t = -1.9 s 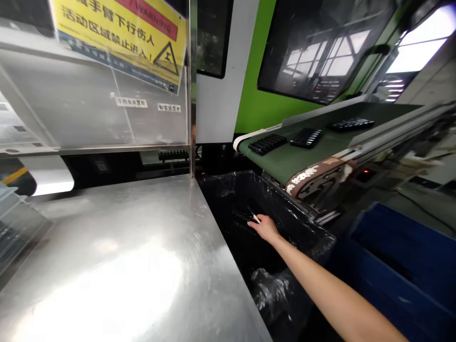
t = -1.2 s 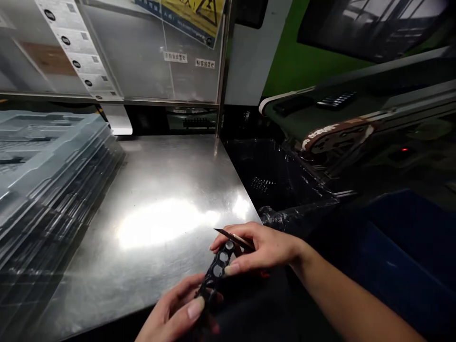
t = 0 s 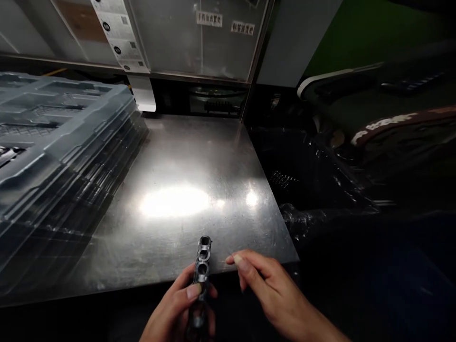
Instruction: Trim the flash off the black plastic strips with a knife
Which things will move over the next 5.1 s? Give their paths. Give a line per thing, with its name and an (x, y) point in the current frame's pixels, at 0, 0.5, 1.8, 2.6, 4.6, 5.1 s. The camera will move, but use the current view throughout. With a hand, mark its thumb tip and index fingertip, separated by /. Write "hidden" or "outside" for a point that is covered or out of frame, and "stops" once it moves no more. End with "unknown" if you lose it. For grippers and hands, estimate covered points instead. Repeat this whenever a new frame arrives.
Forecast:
utility knife with pale handle: (235, 263) (224, 273) (222, 277) (227, 270) (244, 248) (254, 253)
black plastic strip with round holes: (202, 280) (200, 288) (201, 287) (203, 286) (222, 286) (204, 268)
left hand: (201, 276)/(208, 266) (204, 293)/(210, 287) (204, 293)/(209, 276) (207, 289)/(212, 276) unknown
right hand: (236, 261)/(232, 283) (226, 274)/(237, 292) (226, 276)/(238, 290) (232, 275)/(230, 264) (225, 273)/(222, 249) (239, 243)/(232, 250)

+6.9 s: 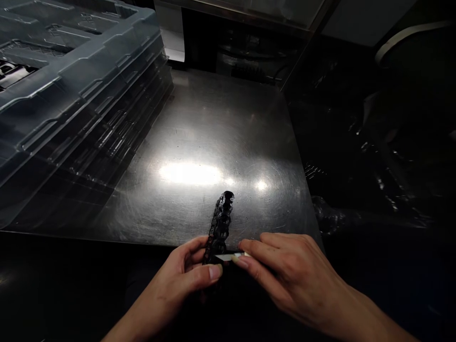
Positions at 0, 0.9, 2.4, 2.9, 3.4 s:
utility knife with pale handle: (237, 256) (237, 258) (297, 232) (294, 225) (292, 222)
black plastic strip with round holes: (217, 237) (218, 237) (247, 256) (250, 255) (247, 262)
right hand: (243, 259)/(241, 261) (242, 264)/(244, 263) (282, 223)/(263, 213) (274, 216)/(257, 206) (275, 208)/(259, 205)

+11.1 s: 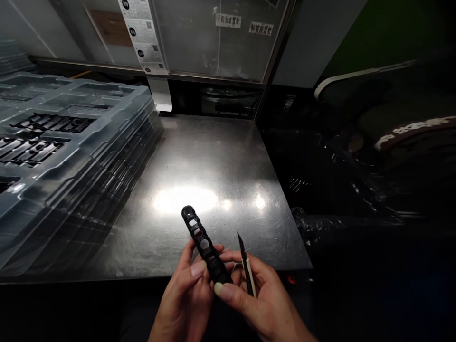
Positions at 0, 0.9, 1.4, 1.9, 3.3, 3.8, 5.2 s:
utility knife with pale handle: (247, 268) (255, 247) (251, 247) (243, 259) (238, 265) (238, 265) (244, 266)
black plastic strip with round holes: (205, 247) (237, 284) (234, 280) (216, 275) (217, 270) (217, 272) (221, 271)
right hand: (218, 291)/(218, 262) (233, 246)/(229, 245) (234, 256)/(228, 242) (249, 261)/(251, 278) (244, 268)/(249, 281) (246, 267)/(250, 280) (251, 269)/(255, 281)

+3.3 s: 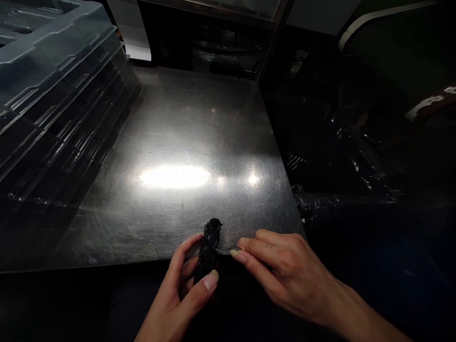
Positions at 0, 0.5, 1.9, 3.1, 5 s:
utility knife with pale handle: (231, 252) (232, 251) (238, 253) (232, 250) (263, 224)
black plastic strip with round holes: (206, 258) (206, 259) (211, 258) (207, 257) (223, 276)
right hand: (239, 256)/(243, 267) (241, 255)/(244, 266) (247, 258)/(251, 268) (239, 256)/(248, 269) (242, 215)/(234, 225)

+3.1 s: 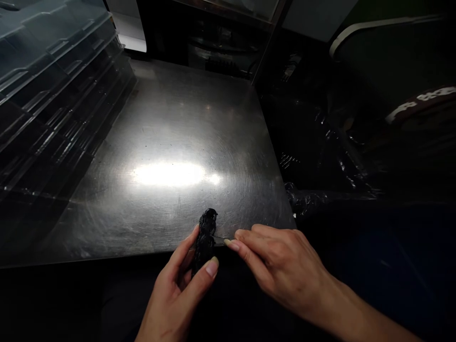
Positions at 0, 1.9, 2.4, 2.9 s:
utility knife with pale handle: (228, 240) (258, 214) (263, 214) (284, 223)
black plastic strip with round holes: (204, 247) (220, 262) (228, 260) (205, 249)
right hand: (235, 245)/(243, 258) (240, 205)/(230, 216) (243, 206)/(227, 216) (253, 214)/(235, 208)

